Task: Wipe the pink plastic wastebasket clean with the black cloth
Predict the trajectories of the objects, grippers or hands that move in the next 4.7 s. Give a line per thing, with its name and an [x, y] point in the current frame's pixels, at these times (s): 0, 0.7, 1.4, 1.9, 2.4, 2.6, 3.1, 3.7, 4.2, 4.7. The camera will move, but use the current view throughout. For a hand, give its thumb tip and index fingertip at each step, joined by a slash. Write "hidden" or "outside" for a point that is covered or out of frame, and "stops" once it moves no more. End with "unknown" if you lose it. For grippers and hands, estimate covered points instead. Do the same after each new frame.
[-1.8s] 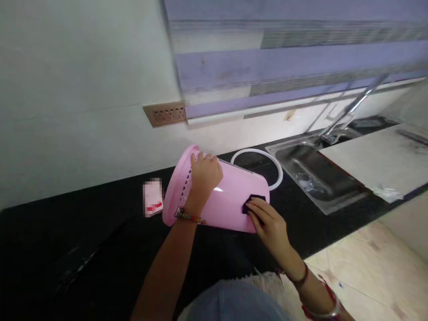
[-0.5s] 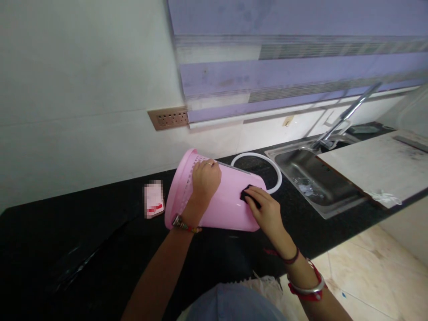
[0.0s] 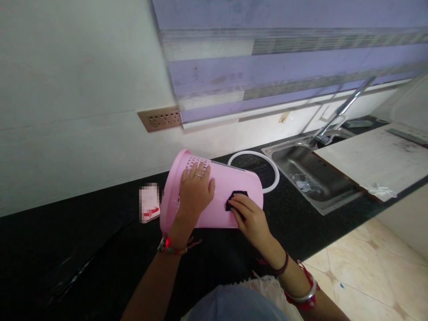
pink plastic wastebasket: [210, 193] [210, 192] [209, 188] [210, 185] [206, 189] [205, 189] [208, 189] [200, 206] [200, 204] [204, 199]
black cloth: [236, 200] [243, 190] [240, 183] [236, 180] [240, 177] [221, 175] [234, 166] [227, 194] [238, 192] [228, 195]
left hand: [211, 178]/[211, 166] [210, 176]/[215, 171] [210, 181]/[209, 166] [202, 178]/[207, 167] [197, 186]/[201, 175] [193, 187]/[198, 176] [204, 161]/[203, 159] [203, 168]/[205, 169] [206, 179]/[207, 167] [206, 176]/[203, 165]
right hand: [236, 205]/[228, 201] [242, 190]/[237, 186] [239, 180]/[233, 176] [233, 182]/[228, 178] [238, 175]/[233, 173] [220, 174]/[215, 173] [233, 165]/[228, 164] [226, 198]/[217, 195] [238, 191]/[230, 189] [229, 202]/[218, 199]

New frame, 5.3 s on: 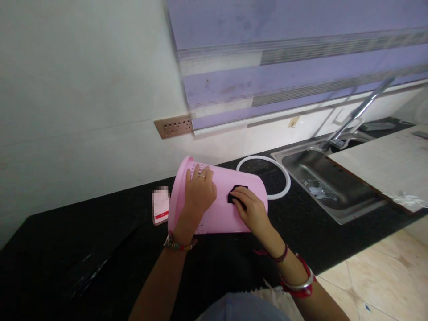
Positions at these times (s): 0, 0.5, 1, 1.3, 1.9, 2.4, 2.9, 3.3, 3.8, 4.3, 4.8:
black cloth: [236, 194] [243, 182] [240, 185] [248, 194] [247, 195] [243, 196] [239, 196] [243, 198] [238, 201] [227, 191] [227, 191]
left hand: [210, 180]/[212, 171] [212, 186]/[207, 175] [215, 178]/[208, 170] [215, 180]/[209, 171] [215, 186]/[214, 173] [212, 188]/[211, 175] [209, 186]/[209, 174] [210, 186]/[208, 173] [206, 181]/[208, 173] [207, 179]/[206, 168] [205, 178]/[205, 168]
right hand: [236, 198]/[227, 195] [241, 180]/[235, 178] [237, 185]/[231, 183] [247, 197]/[239, 193] [245, 198]/[236, 195] [241, 199]/[233, 196] [236, 200]/[229, 196] [241, 201]/[234, 196] [236, 206]/[227, 201] [227, 192]/[220, 190] [225, 196]/[220, 193]

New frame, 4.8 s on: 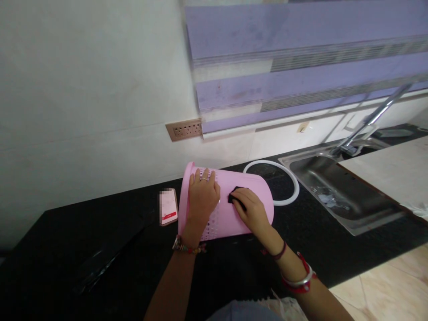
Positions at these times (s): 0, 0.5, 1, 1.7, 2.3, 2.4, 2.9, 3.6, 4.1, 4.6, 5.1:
pink plastic wastebasket: [224, 203] [223, 205] [224, 206] [220, 226] [215, 223] [214, 222] [213, 227] [213, 230] [211, 228] stops
black cloth: [235, 195] [233, 194] [232, 192] [252, 199] [235, 209] [237, 201] [219, 203] [232, 206] [228, 208] [227, 210] [228, 205]
left hand: [213, 181]/[214, 172] [213, 183]/[213, 173] [212, 184]/[213, 175] [212, 194]/[211, 186] [205, 200]/[204, 187] [205, 199]/[205, 187] [204, 206]/[205, 192] [203, 214]/[204, 200] [200, 213]/[200, 203] [200, 217]/[201, 201] [200, 212]/[203, 198]
right hand: [234, 200]/[228, 197] [234, 198]/[228, 196] [233, 191]/[227, 189] [251, 200]/[245, 196] [236, 213]/[225, 209] [235, 205]/[226, 201] [226, 205]/[214, 204] [233, 211]/[223, 207] [229, 213]/[220, 210] [229, 215]/[220, 212] [228, 208]/[219, 206]

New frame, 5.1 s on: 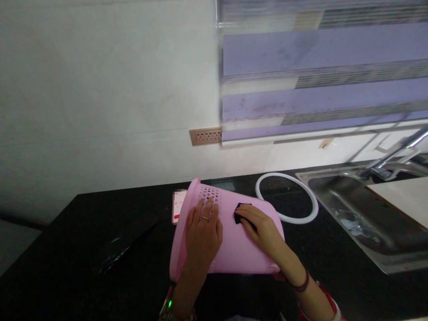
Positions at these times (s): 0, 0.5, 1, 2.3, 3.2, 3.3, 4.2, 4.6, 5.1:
pink plastic wastebasket: [224, 232] [224, 233] [223, 227] [223, 225] [220, 228] [219, 228] [217, 225] [226, 226] [228, 229]
black cloth: [242, 213] [237, 221] [239, 223] [261, 228] [272, 224] [275, 233] [270, 220] [283, 239] [290, 241]
left hand: [214, 216]/[218, 203] [215, 215]/[218, 202] [215, 209]/[218, 195] [216, 210]/[218, 194] [233, 207]/[230, 193] [233, 206]/[229, 192] [233, 206]/[230, 193] [239, 207]/[236, 194] [248, 202]/[244, 192]
right hand: [242, 216]/[233, 212] [237, 225]/[226, 222] [242, 228]/[230, 224] [261, 238]/[248, 229] [278, 233]/[266, 226] [279, 238]/[267, 231] [276, 228]/[266, 222] [290, 247]/[278, 237] [298, 246]/[287, 237]

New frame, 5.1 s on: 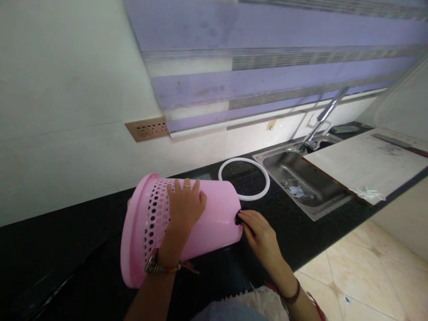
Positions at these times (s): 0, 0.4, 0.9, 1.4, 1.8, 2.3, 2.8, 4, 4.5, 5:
pink plastic wastebasket: [181, 224] [179, 224] [177, 224] [179, 224] [178, 226] [176, 227] [192, 221] [189, 220] [187, 222] [186, 224]
black cloth: [239, 218] [234, 210] [231, 208] [234, 216] [234, 216] [229, 202] [235, 199] [245, 213] [244, 204] [244, 206]
left hand: [199, 191]/[197, 182] [200, 191]/[198, 180] [201, 194]/[198, 183] [201, 195]/[198, 184] [201, 195]/[198, 184] [200, 196]/[196, 186] [208, 190]/[202, 182] [207, 189]/[203, 182] [207, 192]/[203, 182] [207, 193]/[202, 182]
right hand: [245, 221]/[237, 215] [236, 216]/[227, 209] [237, 216]/[227, 209] [239, 217]/[228, 212] [241, 216]/[228, 212] [238, 209]/[225, 205] [239, 202]/[231, 197] [250, 213]/[246, 210] [250, 208]/[242, 205] [251, 210]/[242, 208]

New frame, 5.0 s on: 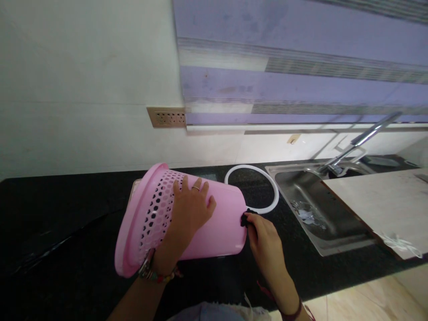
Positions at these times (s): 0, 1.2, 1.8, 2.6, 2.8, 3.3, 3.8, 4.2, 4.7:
black cloth: [246, 218] [246, 224] [244, 228] [245, 226] [245, 226] [246, 229] [245, 225] [245, 223] [264, 228]
right hand: [253, 225]/[243, 220] [253, 231]/[245, 228] [252, 231]/[243, 228] [254, 230]/[243, 228] [254, 230]/[244, 227] [254, 230]/[244, 230] [255, 232]/[244, 230] [255, 229]/[243, 225] [269, 231]/[265, 226]

